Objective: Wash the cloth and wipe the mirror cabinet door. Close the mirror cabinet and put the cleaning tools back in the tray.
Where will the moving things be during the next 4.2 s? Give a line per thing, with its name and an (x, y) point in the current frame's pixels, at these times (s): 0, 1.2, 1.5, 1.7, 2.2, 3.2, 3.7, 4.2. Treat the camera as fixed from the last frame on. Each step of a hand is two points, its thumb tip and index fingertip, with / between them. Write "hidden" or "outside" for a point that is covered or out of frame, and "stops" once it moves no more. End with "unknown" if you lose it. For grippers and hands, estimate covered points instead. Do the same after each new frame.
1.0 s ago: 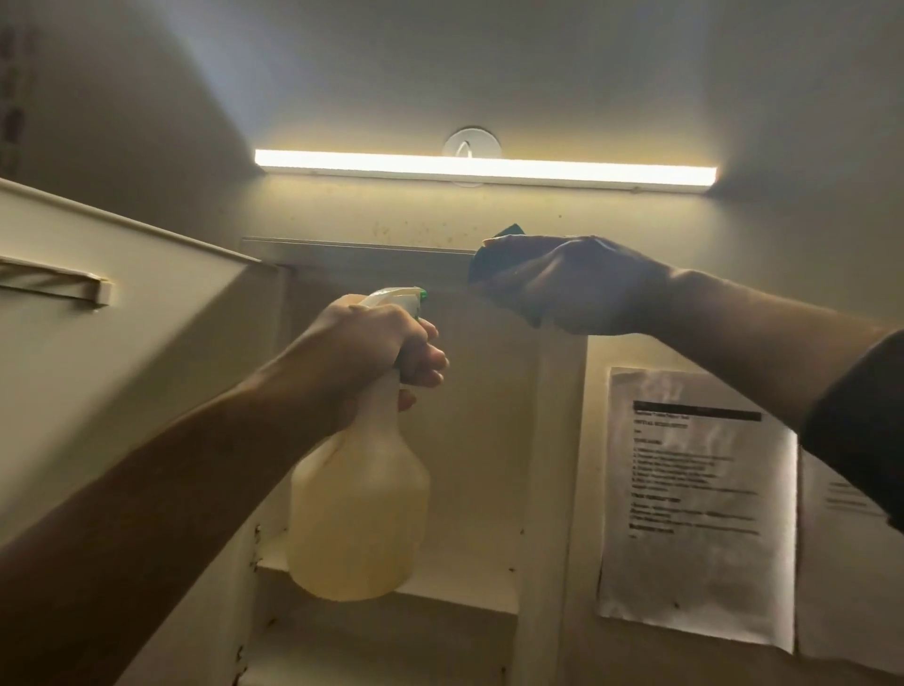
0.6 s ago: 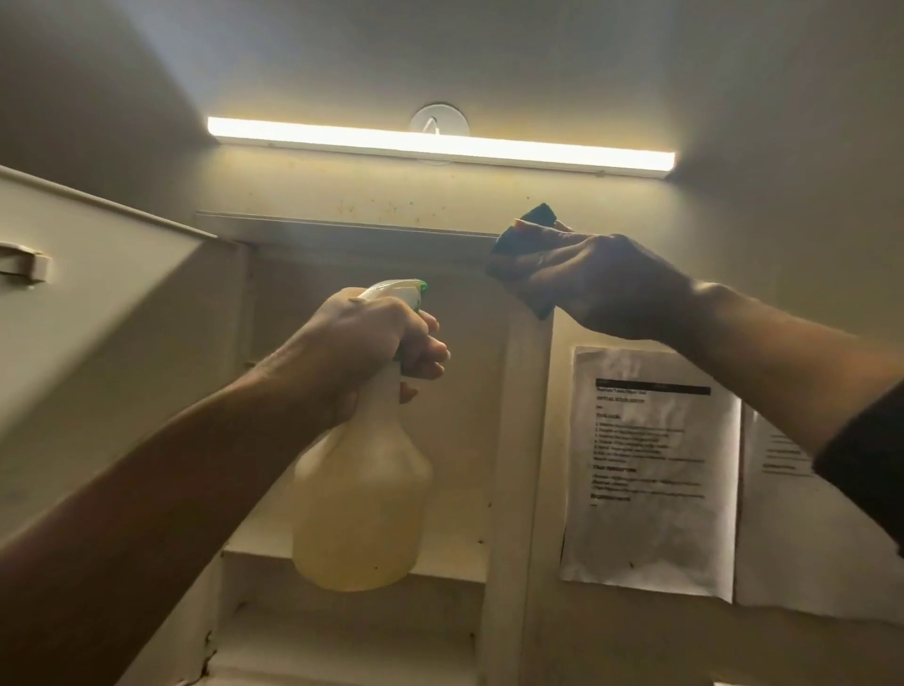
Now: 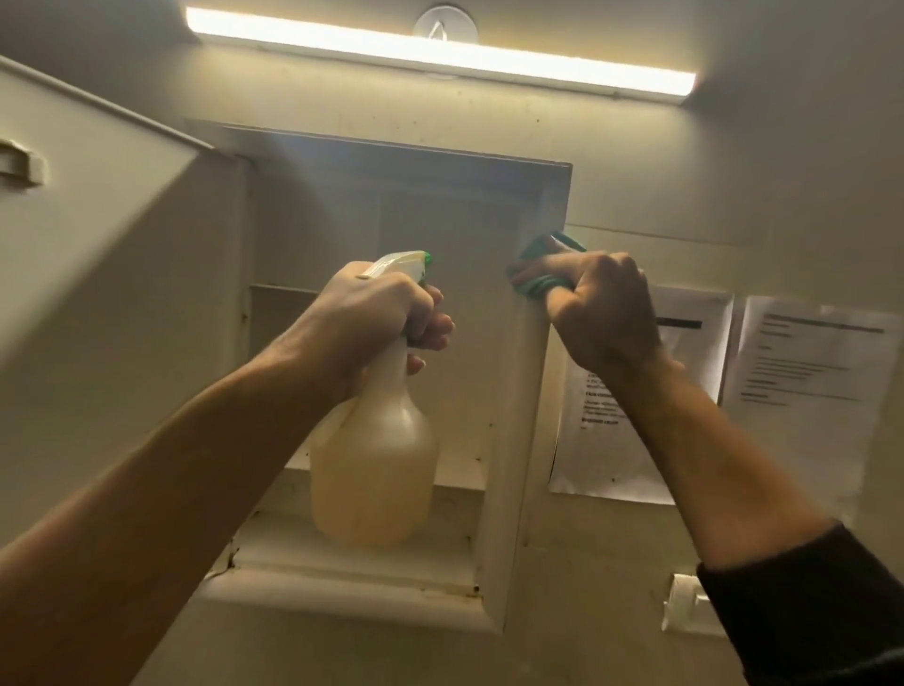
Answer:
white spray bottle with green nozzle: (377, 429) outside hidden hidden hidden outside outside hidden
green cleaning cloth: (542, 266) outside outside outside outside (507, 655) outside outside
mirrored cabinet door: (106, 297) outside (19, 389) (37, 387) (71, 421) (318, 435) (332, 476) (332, 476)
left hand: (416, 335)/(440, 314) outside outside unknown
right hand: (555, 284)/(516, 266) outside outside outside outside (488, 590)/(494, 604) unknown

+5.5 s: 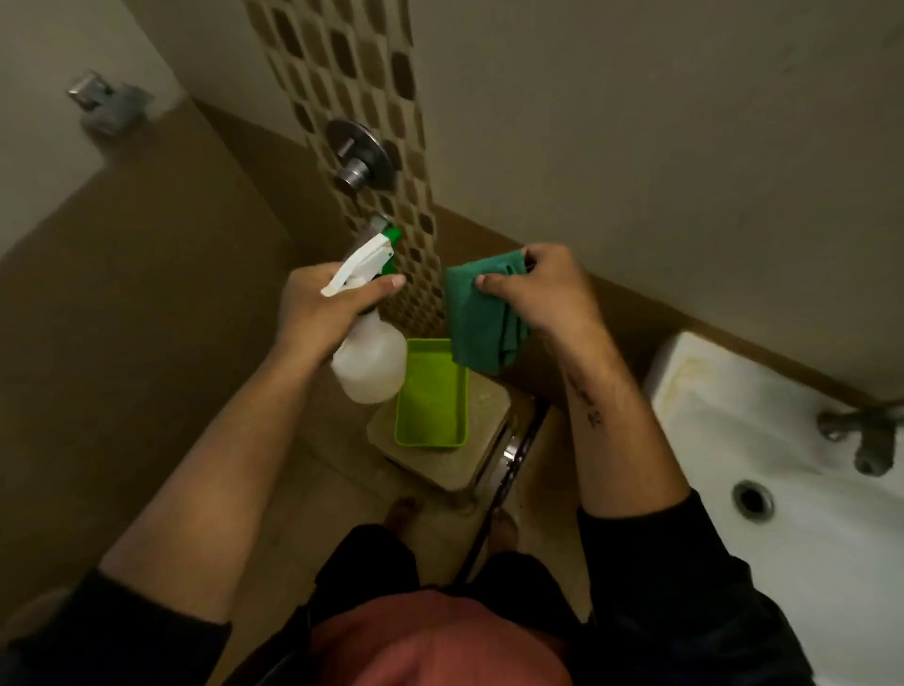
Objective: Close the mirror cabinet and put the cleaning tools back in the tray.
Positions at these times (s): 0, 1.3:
white spray bottle with green nozzle: (367, 328) (433, 359)
green cleaning cloth: (484, 314) (422, 407)
left hand: (401, 276)/(378, 289) (444, 360)/(442, 351)
right hand: (473, 275)/(494, 277) (431, 411)/(436, 409)

